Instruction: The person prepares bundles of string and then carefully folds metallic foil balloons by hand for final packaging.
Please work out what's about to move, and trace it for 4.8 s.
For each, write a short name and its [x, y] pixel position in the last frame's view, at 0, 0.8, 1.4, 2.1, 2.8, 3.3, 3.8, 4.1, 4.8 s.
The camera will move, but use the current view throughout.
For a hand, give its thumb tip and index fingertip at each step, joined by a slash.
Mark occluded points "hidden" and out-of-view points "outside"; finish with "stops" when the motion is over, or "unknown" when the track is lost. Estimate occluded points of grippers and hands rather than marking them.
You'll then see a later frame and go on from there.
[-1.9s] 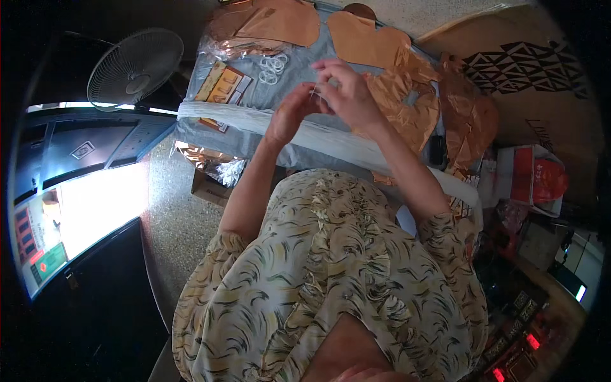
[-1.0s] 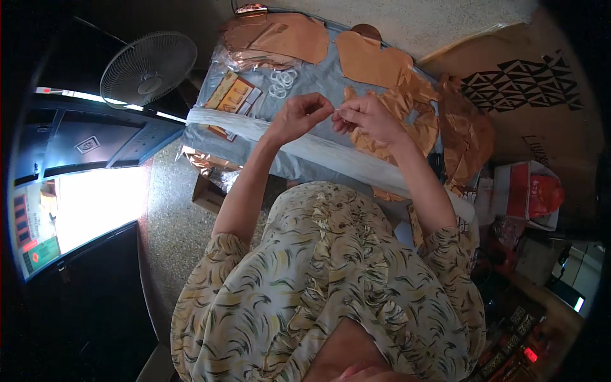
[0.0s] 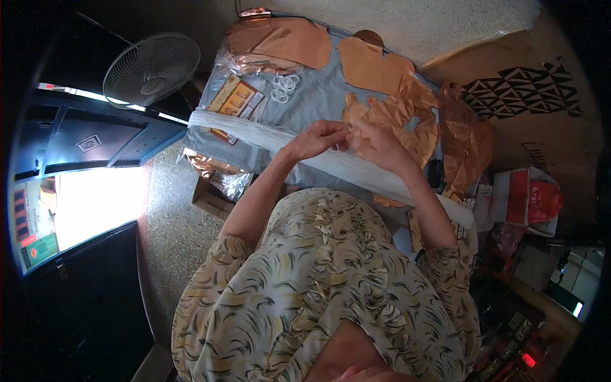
white string: [349, 132] [351, 145] [354, 124] [347, 139] [344, 126] [347, 111] [345, 115] [344, 125] [348, 146]
left hand: [348, 134]/[347, 145] [337, 127]/[337, 140] [342, 129]/[344, 140] [337, 122]/[339, 134] [337, 124]/[336, 135] [337, 119]/[343, 127] [344, 124]/[343, 136] [340, 119]/[341, 129] [339, 150]/[344, 150]
right hand: [354, 137]/[350, 132] [355, 162]/[352, 156] [351, 146]/[349, 125] [350, 147]/[347, 135] [355, 124]/[341, 136] [360, 112]/[340, 104] [348, 120]/[337, 114] [344, 131]/[336, 128] [350, 153]/[340, 155]

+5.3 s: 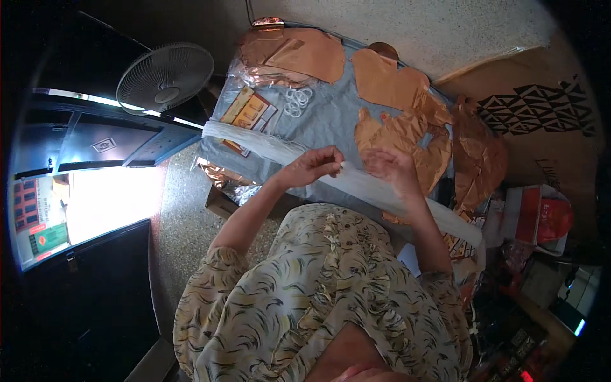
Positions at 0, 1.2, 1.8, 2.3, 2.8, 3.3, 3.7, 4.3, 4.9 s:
white string: hidden hidden [340, 160] [350, 161] [338, 131] [357, 129] [359, 140] [368, 135] [375, 137]
left hand: [338, 166]/[339, 167] [337, 157]/[339, 156] [345, 163]/[345, 160] [346, 163]/[347, 159] [330, 122]/[354, 131] [338, 132]/[337, 132] [352, 139]/[347, 140] [357, 141]/[358, 150] [360, 149]/[363, 162]
right hand: [376, 158]/[372, 152] [390, 207]/[391, 197] [386, 188]/[386, 180] [352, 167]/[351, 164] [344, 136]/[345, 136] [368, 130]/[364, 124] [356, 147]/[352, 145] [372, 131]/[359, 131] [380, 146]/[369, 148]

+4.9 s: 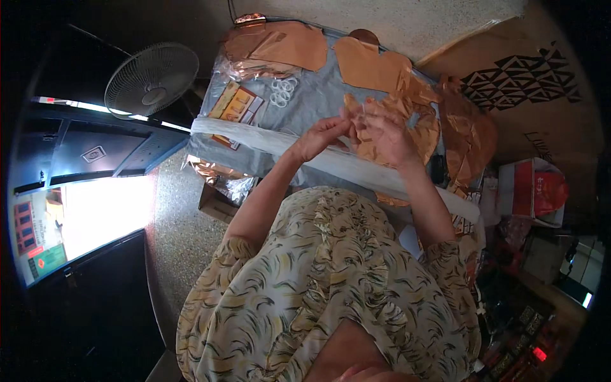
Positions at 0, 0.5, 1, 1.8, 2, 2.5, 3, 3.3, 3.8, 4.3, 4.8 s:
white string: [362, 112] [364, 101] [352, 131] [357, 89] [349, 113] [346, 98] [343, 122] [346, 118] [348, 111] [347, 121] [343, 137]
left hand: [348, 124]/[353, 138] [349, 129]/[348, 142] [335, 113]/[335, 126] [332, 112]/[334, 125] [331, 110]/[333, 123] [343, 111]/[344, 125] [338, 123]/[336, 136] [336, 116]/[341, 124] [344, 125]/[348, 136] [339, 119]/[349, 116] [335, 131]/[340, 136]
right hand: [368, 118]/[357, 121] [371, 112]/[354, 118] [368, 140]/[348, 138] [356, 123]/[339, 113] [359, 122]/[337, 119] [348, 106]/[335, 104] [351, 120]/[343, 132] [356, 113]/[342, 114] [355, 112]/[341, 107] [351, 123]/[341, 117] [345, 142]/[335, 141]

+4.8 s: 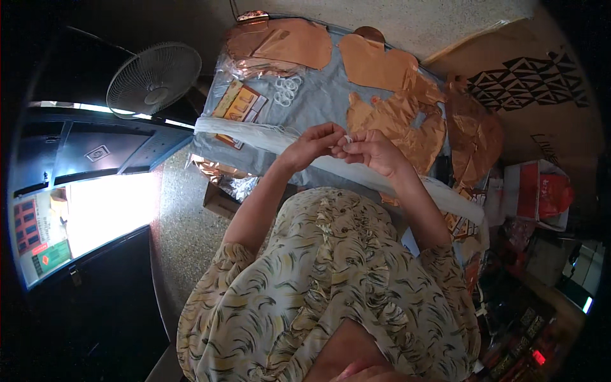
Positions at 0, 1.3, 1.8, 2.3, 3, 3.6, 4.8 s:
white string: [347, 139] [335, 142] [286, 87] hidden hidden hidden hidden
white string: hidden hidden hidden hidden [350, 151] [361, 151] [359, 128]
left hand: [340, 133]/[345, 138] [324, 142]/[326, 141] [288, 94]/[289, 94] [295, 113]/[297, 111] [355, 152]/[352, 151] [356, 155]/[355, 151] [344, 129]/[342, 129]
right hand: [350, 144]/[340, 143] [348, 144]/[344, 140] [377, 169]/[375, 164] [386, 177]/[386, 169] [382, 181]/[382, 172] [368, 156]/[368, 152] [367, 129]/[363, 125]

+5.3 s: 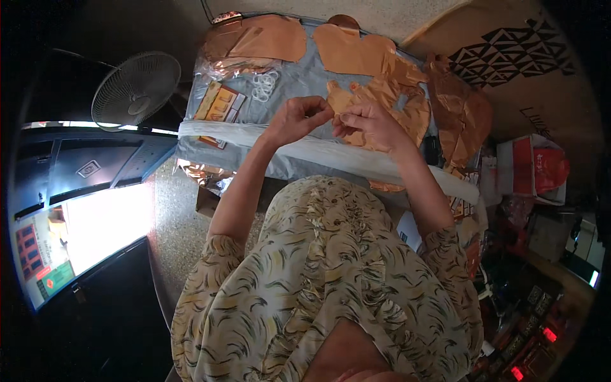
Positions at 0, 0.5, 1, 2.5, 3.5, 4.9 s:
white string: [336, 116] [340, 122] [340, 125] [339, 105] [341, 101] [335, 108]
left hand: [329, 113]/[327, 118] [334, 124]/[333, 133] [333, 122]/[330, 136] [327, 123]/[328, 137] [322, 107]/[324, 123] [312, 100]/[325, 101]
right hand: [341, 117]/[334, 123] [346, 126]/[346, 128] [357, 132]/[343, 128] [357, 126]/[332, 118] [354, 119]/[329, 105] [337, 110]/[324, 108]

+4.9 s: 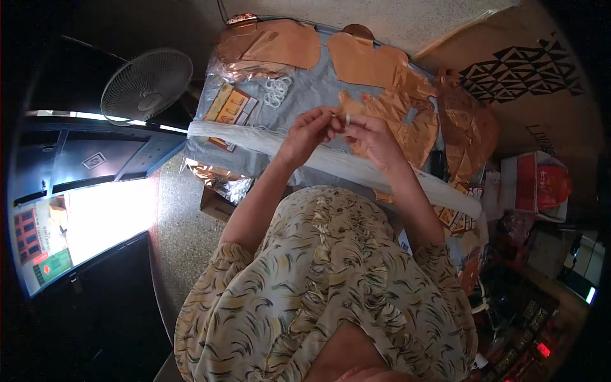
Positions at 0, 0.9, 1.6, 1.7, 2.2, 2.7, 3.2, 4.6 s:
white string: [347, 120] [341, 152] [268, 95] [260, 83] [269, 98] hidden hidden hidden
white string: hidden hidden hidden hidden hidden [337, 147] [345, 145] [330, 115]
left hand: [325, 112]/[337, 113] [336, 155]/[337, 156] [275, 99]/[273, 99] [268, 89]/[266, 90] [270, 103]/[272, 98] [337, 148]/[339, 145] [342, 146]/[341, 143] [325, 118]/[322, 118]
right hand: [349, 123]/[336, 120] [342, 158]/[336, 159] [371, 141]/[370, 135] [374, 150]/[372, 145] [378, 173]/[377, 164] [371, 184]/[371, 171] [371, 162]/[371, 150] [335, 121]/[332, 119]

